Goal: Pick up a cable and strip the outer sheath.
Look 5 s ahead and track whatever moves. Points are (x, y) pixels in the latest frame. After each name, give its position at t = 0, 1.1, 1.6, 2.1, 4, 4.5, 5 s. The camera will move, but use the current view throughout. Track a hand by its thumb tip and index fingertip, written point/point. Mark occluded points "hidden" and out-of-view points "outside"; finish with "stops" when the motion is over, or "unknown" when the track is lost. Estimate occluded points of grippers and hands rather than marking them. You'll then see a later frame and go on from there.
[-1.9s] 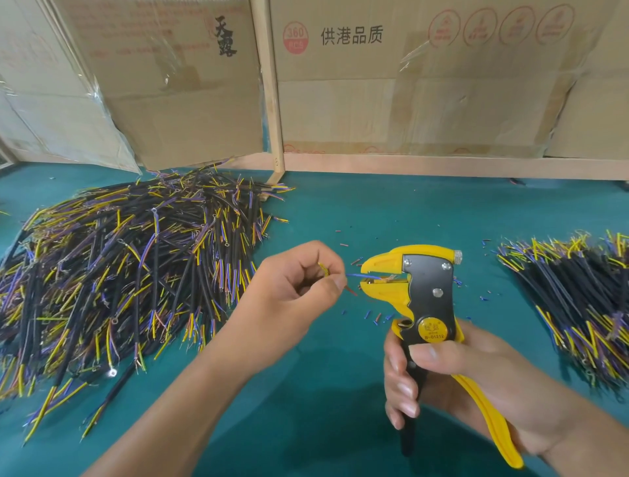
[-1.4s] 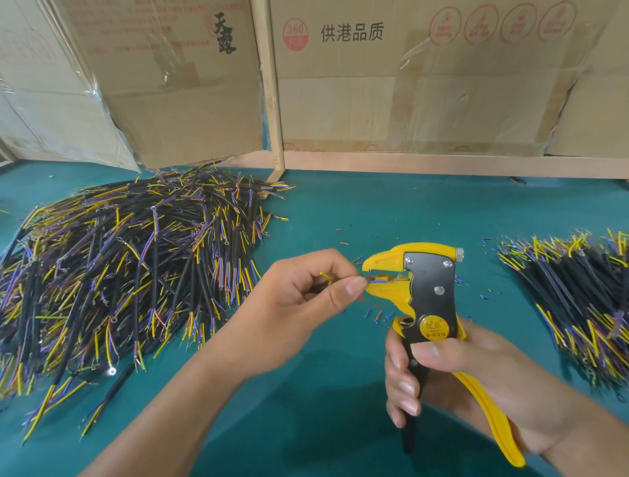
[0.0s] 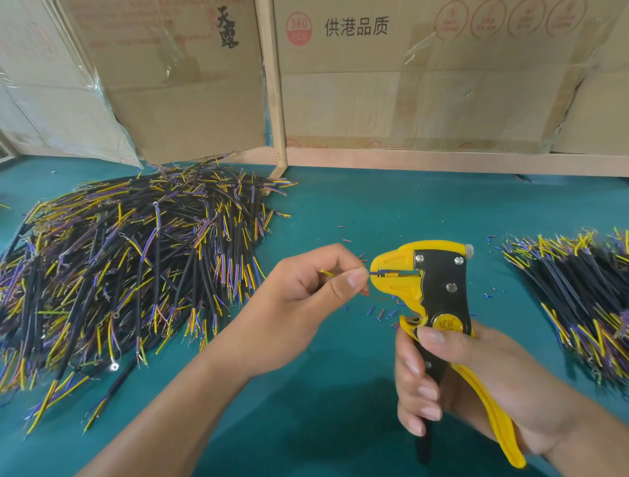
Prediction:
yellow and black wire stripper: hidden (432, 303) (446, 287) (431, 294) (434, 291) stops
short black multi-core cable: hidden (299, 280) (293, 265) (290, 292) hidden hidden hidden

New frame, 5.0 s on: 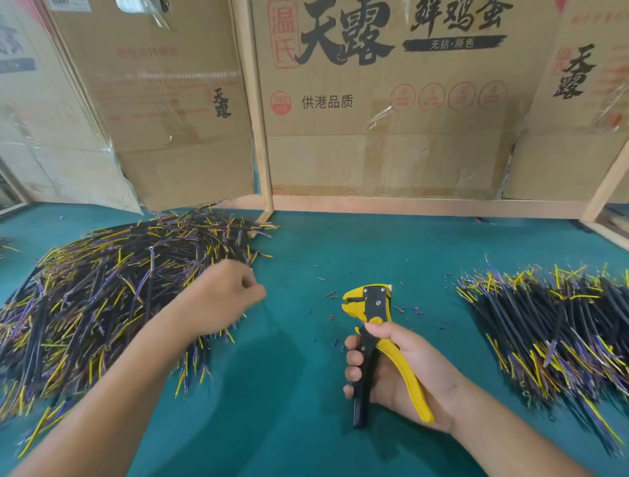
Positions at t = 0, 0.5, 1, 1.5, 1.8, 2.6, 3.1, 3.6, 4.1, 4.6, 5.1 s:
yellow and black wire stripper: (374, 321) (374, 322) (371, 321) (370, 321) (370, 321) (368, 320) (367, 321) (368, 320) (365, 325) (364, 329) (364, 330)
short black multi-core cable: hidden (265, 321) (295, 303) (290, 296) (288, 306) (281, 310) (286, 306) (287, 305) (290, 309) (297, 311) (300, 313)
left hand: (258, 290)/(240, 303) (266, 307)/(265, 294) (296, 289)/(301, 274) (298, 278)/(311, 290) (299, 288)/(308, 272) (315, 287)/(299, 297) (307, 300)/(311, 291) (301, 304)/(308, 303) (307, 302)/(311, 300) (315, 308)/(317, 302) (321, 312)/(314, 297)
right hand: (357, 329)/(343, 350) (356, 332)/(344, 351) (352, 330)/(341, 351) (354, 328)/(341, 351) (354, 329)/(341, 351) (353, 329)/(339, 352) (352, 331)/(337, 351) (353, 331)/(338, 351) (347, 345)/(333, 360) (344, 352)/(333, 366) (341, 350)/(337, 371)

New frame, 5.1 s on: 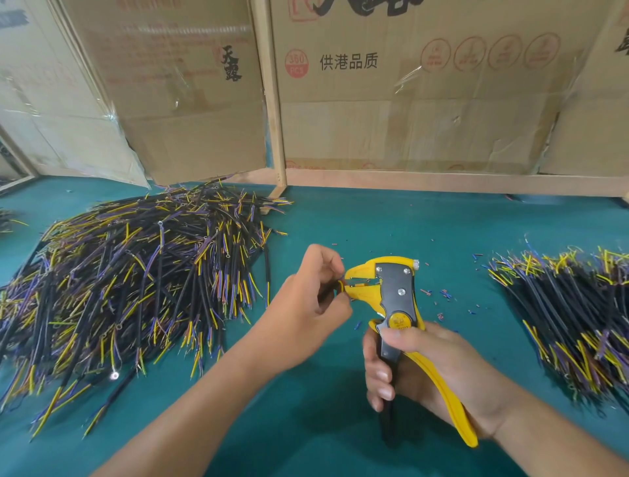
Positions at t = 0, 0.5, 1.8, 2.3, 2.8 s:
yellow and black wire stripper: (399, 316) (407, 314) (409, 305) (405, 313) (401, 321)
left hand: (347, 294)/(340, 278) (349, 294)/(342, 278) (351, 304)/(353, 282) (352, 292)/(344, 248) (358, 308)/(353, 255)
right hand: (373, 337)/(367, 360) (385, 315)/(385, 361) (392, 314)/(378, 342) unknown

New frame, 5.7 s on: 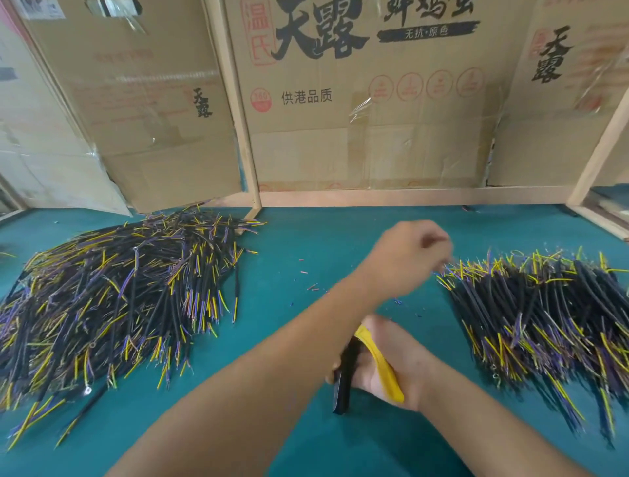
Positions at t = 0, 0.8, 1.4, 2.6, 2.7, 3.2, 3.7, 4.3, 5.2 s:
yellow and black wire stripper: (360, 339) (354, 315) (350, 313) (350, 312) (350, 311) (350, 311) (352, 310) stops
short black multi-core cable: (237, 284) (262, 305) (262, 304) (288, 277) (288, 279) (298, 292) (300, 291) (291, 288) (293, 300)
left hand: (439, 248)/(447, 255) (265, 293)/(260, 288) (261, 293)/(262, 285) (291, 255)/(292, 276) (293, 257)/(292, 279) (302, 269)/(293, 287) (303, 268)/(290, 284) (296, 259)/(281, 285) (310, 285)/(306, 295)
right hand: (336, 312)/(336, 340) (333, 315)/(330, 342) (330, 318)/(328, 344) (331, 317)/(327, 344) (331, 318)/(327, 344) (331, 316)/(326, 344) (324, 330)/(323, 340) (323, 331)/(325, 339) (324, 331)/(327, 335)

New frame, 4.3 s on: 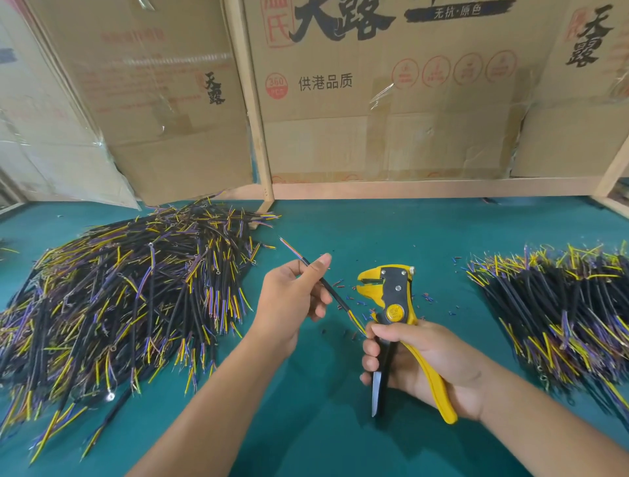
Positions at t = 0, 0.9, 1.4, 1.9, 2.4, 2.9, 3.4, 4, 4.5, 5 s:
yellow and black wire stripper: (395, 310) (398, 308) (415, 294) (410, 295) (409, 294) (408, 295) stops
short black multi-core cable: (327, 287) (330, 301) (332, 311) (335, 303) (334, 297) (332, 300) (335, 302) (326, 303) stops
left hand: (327, 256)/(312, 284) (345, 284)/(339, 294) (357, 302)/(369, 306) (353, 297)/(365, 297) (352, 293)/(366, 289) (358, 289)/(366, 289) (359, 295)/(364, 297) (369, 301)/(348, 305) (362, 295)/(347, 303) (353, 297)/(355, 295)
right hand: (365, 333)/(366, 341) (366, 334)/(368, 338) (382, 304)/(382, 315) (385, 292)/(377, 316) (387, 288)/(376, 315) (386, 287)/(377, 316) (382, 292)/(373, 320) stops

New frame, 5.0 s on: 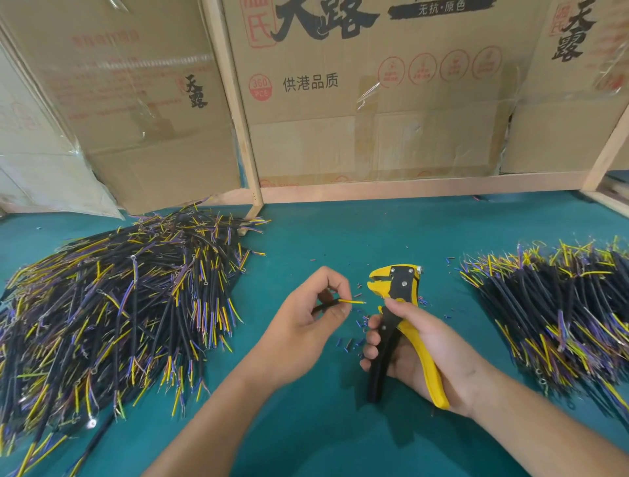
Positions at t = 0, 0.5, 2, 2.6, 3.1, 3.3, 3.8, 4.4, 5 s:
yellow and black wire stripper: (398, 304) (399, 304) (409, 296) (409, 296) (407, 297) (406, 298) (386, 317) (388, 323) (392, 322)
short black multi-core cable: (316, 310) (326, 316) (330, 315) (327, 311) (325, 312) (328, 311) (310, 303) stops
left hand: (345, 306)/(347, 305) (354, 303)/(345, 307) (361, 306)/(361, 307) (362, 297)/(355, 312) (351, 311)/(357, 312) (353, 311)/(358, 309) (339, 299)/(335, 289) (335, 307)/(336, 278) (333, 304)/(335, 276)
right hand: (377, 300)/(366, 327) (364, 316)/(352, 328) (381, 302)/(373, 317) (380, 303)/(372, 317) (379, 304)/(369, 319) (378, 307)/(368, 320) (363, 340)/(354, 355) (367, 348)/(356, 362) (368, 343)/(369, 368)

